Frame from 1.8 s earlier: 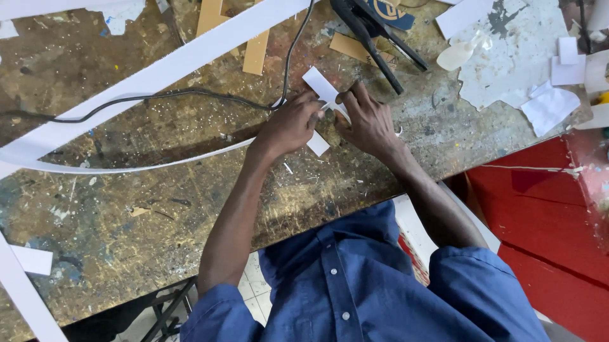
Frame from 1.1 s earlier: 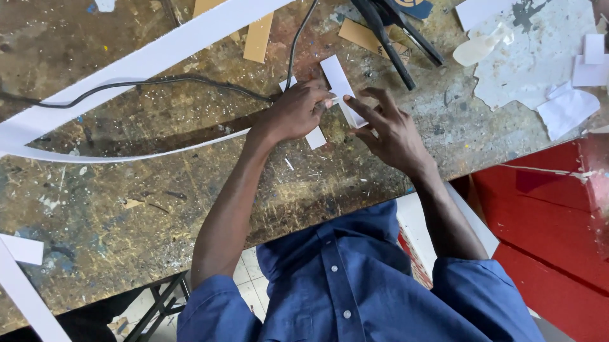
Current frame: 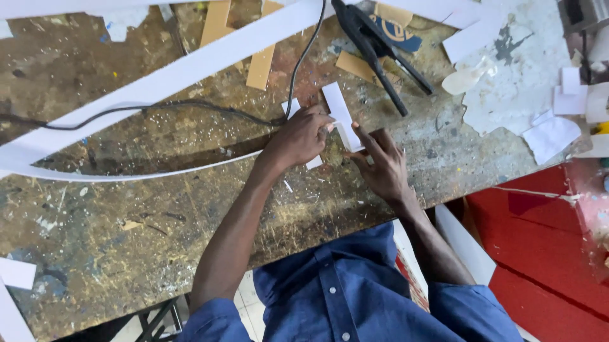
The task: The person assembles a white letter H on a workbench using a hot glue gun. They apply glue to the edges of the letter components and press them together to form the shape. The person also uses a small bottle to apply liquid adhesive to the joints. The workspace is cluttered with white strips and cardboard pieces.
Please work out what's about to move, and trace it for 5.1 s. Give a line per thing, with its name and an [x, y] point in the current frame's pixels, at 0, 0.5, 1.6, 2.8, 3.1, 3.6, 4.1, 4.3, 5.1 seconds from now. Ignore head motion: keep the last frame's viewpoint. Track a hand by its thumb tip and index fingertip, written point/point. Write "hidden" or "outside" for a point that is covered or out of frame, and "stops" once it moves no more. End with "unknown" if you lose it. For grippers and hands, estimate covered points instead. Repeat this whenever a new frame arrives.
long curved white strip: [147, 176] [134, 181] [132, 183] [146, 148] [152, 136] [155, 126] [192, 107] [185, 106] [190, 103]
small translucent glue bottle: [462, 81] [462, 81] [462, 81] [462, 81] [462, 81] [462, 81] [462, 81] [462, 80] [367, 93]
left hand: [321, 131]/[330, 134] [321, 128]/[323, 135] [316, 135]/[323, 134] [312, 137]/[319, 130] [311, 131]/[320, 129] [311, 132]/[317, 132] [318, 129]/[316, 133] [317, 130]/[315, 134] [317, 141]/[316, 141]
right hand: [351, 151]/[354, 123] [338, 158]/[343, 124] [351, 127]/[336, 123] [333, 167]/[334, 124] [331, 166]/[335, 125] [337, 167]/[335, 126] [467, 86]/[499, 82] [449, 81]/[468, 73] [354, 98]/[359, 84]

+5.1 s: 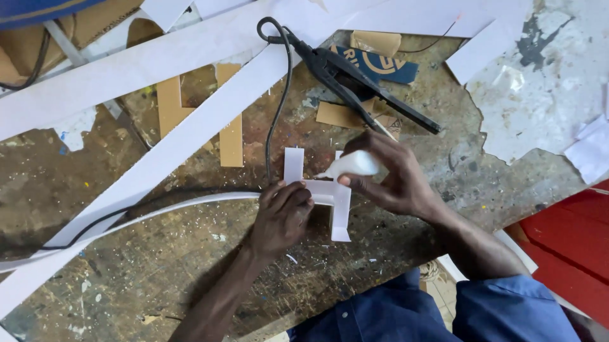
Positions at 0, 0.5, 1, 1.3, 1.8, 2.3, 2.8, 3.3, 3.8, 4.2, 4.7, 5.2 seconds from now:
white letter H: [321, 190] [320, 189] [315, 185] [318, 185] [320, 186] [322, 191] [320, 184] [323, 199] [323, 188] [332, 184] [330, 175] [336, 180]
long curved white strip: [162, 209] [177, 201] [178, 198] [180, 195] [179, 197] [169, 207] [121, 230] [117, 248] [124, 244] [130, 248] [142, 232] [149, 230]
small translucent glue bottle: [354, 166] [353, 176] [344, 174] [355, 175] [359, 174] [354, 166] [451, 107] [488, 101] stops
left hand: [311, 203]/[310, 206] [316, 210]/[315, 213] [316, 207]/[314, 210] [315, 206]/[315, 208] [315, 206]/[314, 211] [315, 209]/[311, 215] [304, 198]/[311, 195] [307, 204]/[307, 211] [316, 195]/[321, 195] [324, 185]/[329, 189] [325, 185]/[332, 181] [330, 185]/[331, 189]
right hand: [338, 180]/[342, 158] [340, 182]/[344, 171] [332, 183]/[335, 168] [340, 180]/[343, 168] [351, 182]/[352, 168] [346, 179]/[345, 158] [437, 122]/[463, 96] [461, 153]/[530, 133] [347, 227]/[335, 203] [359, 203]/[346, 188] [344, 183]/[337, 186] [357, 209]/[355, 188]

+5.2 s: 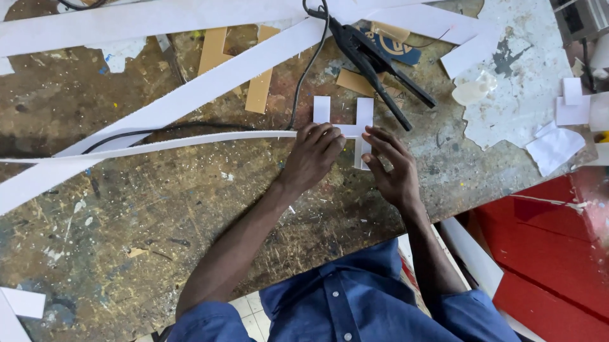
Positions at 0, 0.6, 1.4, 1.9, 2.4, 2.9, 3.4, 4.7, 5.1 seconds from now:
right hand: [362, 154]/[363, 134] [363, 154]/[361, 135] [380, 145]/[358, 143] [383, 148]/[362, 146] [384, 150]/[363, 150] [385, 148]/[357, 146] [359, 137]/[355, 136] stops

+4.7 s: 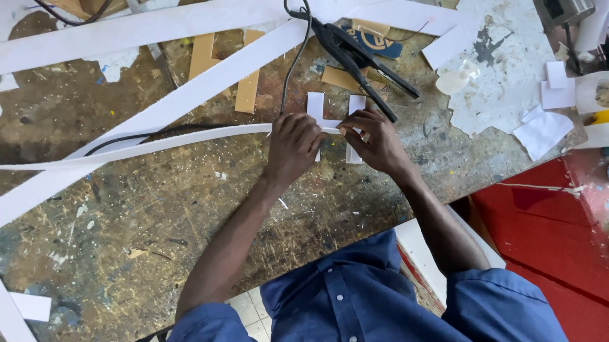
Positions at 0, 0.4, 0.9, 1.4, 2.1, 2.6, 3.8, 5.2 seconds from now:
long curved white strip: [171, 142] [166, 141] [143, 149] [135, 135] [134, 132] [154, 139] [168, 173] [178, 168]
black corded heating tongs: [357, 63] [357, 63] [354, 54] [382, 25] [375, 112] [388, 95] [391, 90] [398, 117]
left hand: [323, 132]/[318, 133] [320, 132]/[316, 136] [320, 131]/[317, 134] [312, 134]/[318, 130] [310, 139]/[320, 130] [319, 145]/[327, 133] [323, 143]/[328, 135] [327, 139]/[321, 141]
right hand: [343, 130]/[340, 132] [345, 130]/[341, 131] [340, 70]/[348, 31] [375, 30]/[375, 13] [368, 112]/[367, 107] [384, 97]/[378, 89] [386, 100]/[378, 88] [360, 141]/[361, 88]

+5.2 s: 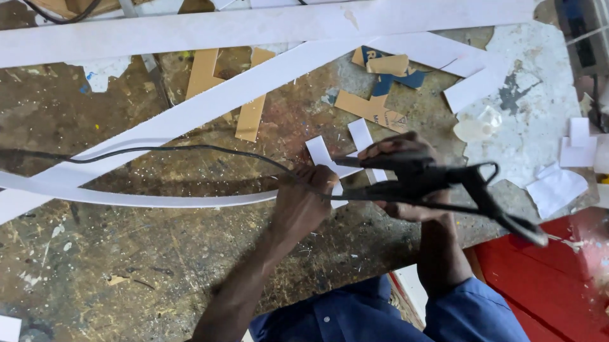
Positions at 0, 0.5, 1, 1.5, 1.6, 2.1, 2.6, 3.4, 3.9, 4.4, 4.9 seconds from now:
white letter H: [344, 164] [347, 156] [344, 146] [346, 154] [346, 157] [342, 155] [346, 159] [343, 167] [351, 169] [343, 177] [345, 174]
long curved white strip: [171, 201] [186, 195] [195, 184] [188, 193] [186, 196] [182, 197] [172, 202] [152, 210] [149, 203] [134, 214] [126, 158]
black corded heating tongs: [419, 181] [393, 180] [384, 179] [377, 190] [376, 192] [377, 195] [380, 201] [371, 170] [351, 151] [362, 207] [365, 200]
left hand: [336, 180]/[328, 180] [334, 180]/[334, 181] [330, 167]/[331, 175] [329, 181]/[330, 184] [332, 181]/[332, 182] [329, 176]/[331, 175] [331, 184]/[340, 165] [331, 181]/[338, 170] [330, 177]/[333, 168] [329, 181]/[334, 171] [328, 177]/[341, 145]
right hand: [376, 204]/[384, 149] [366, 193]/[376, 157] [361, 190]/[371, 159] [360, 204]/[364, 163] [357, 203]/[354, 166] [363, 218]/[358, 165] [359, 216]/[355, 167] [376, 198]/[385, 187] [368, 224]/[374, 199] [341, 230]/[356, 187] [343, 221]/[351, 184]

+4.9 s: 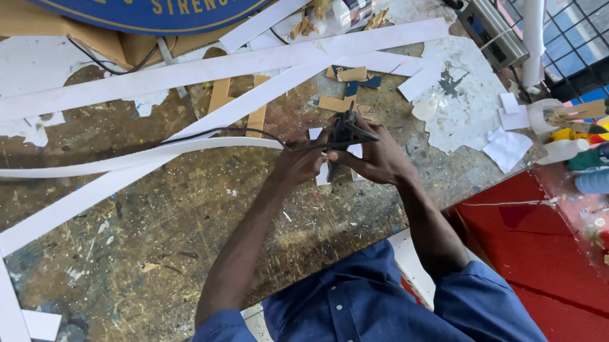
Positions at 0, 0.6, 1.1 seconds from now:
long curved white strip: [167, 152] [165, 180] [157, 193]
black corded heating tongs: [343, 135] [349, 133] [325, 60]
left hand: [322, 159]/[328, 131] [317, 159]/[316, 151] [304, 169]/[308, 165]
right hand: [331, 155]/[331, 124] [338, 144]/[337, 119] [317, 66]/[316, 31]

